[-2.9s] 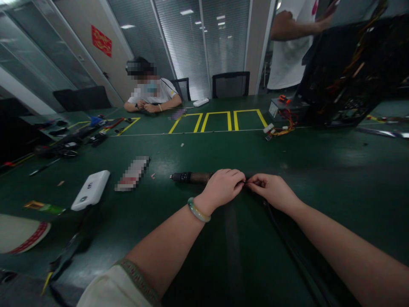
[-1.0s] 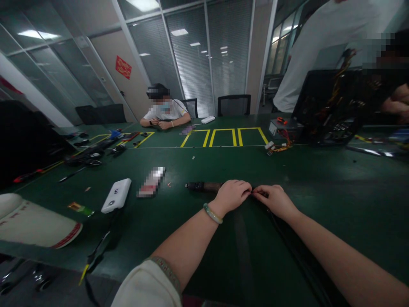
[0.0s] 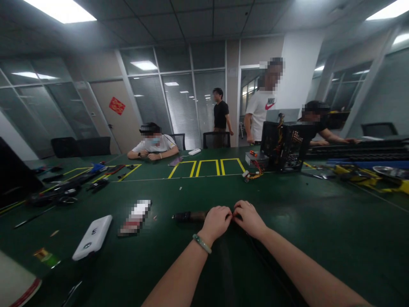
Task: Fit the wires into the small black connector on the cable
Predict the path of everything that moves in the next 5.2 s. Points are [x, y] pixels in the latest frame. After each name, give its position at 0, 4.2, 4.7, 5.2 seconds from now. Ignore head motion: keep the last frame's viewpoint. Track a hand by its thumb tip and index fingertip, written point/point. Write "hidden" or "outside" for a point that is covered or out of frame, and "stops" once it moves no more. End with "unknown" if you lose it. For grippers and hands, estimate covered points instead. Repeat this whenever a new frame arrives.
electric screwdriver: [202, 217] [266, 278] [259, 257] [218, 213]
black power cable with connector: [254, 245] hidden [317, 292] [279, 238]
left hand: [231, 216]/[230, 218] [282, 296]/[283, 291] [258, 256]/[258, 247] [231, 224]/[221, 214]
right hand: [235, 218]/[235, 218] [292, 305]/[276, 258] unknown

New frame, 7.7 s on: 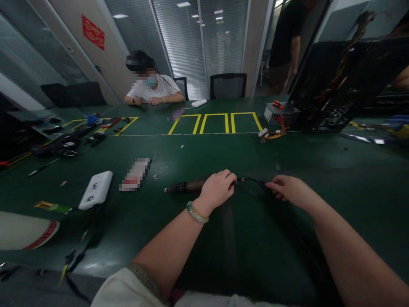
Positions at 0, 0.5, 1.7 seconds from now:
black power cable with connector: [283, 207] [267, 216] [270, 238]
right hand: [266, 185]/[269, 188] [249, 198]/[250, 197] [241, 203]/[240, 192]

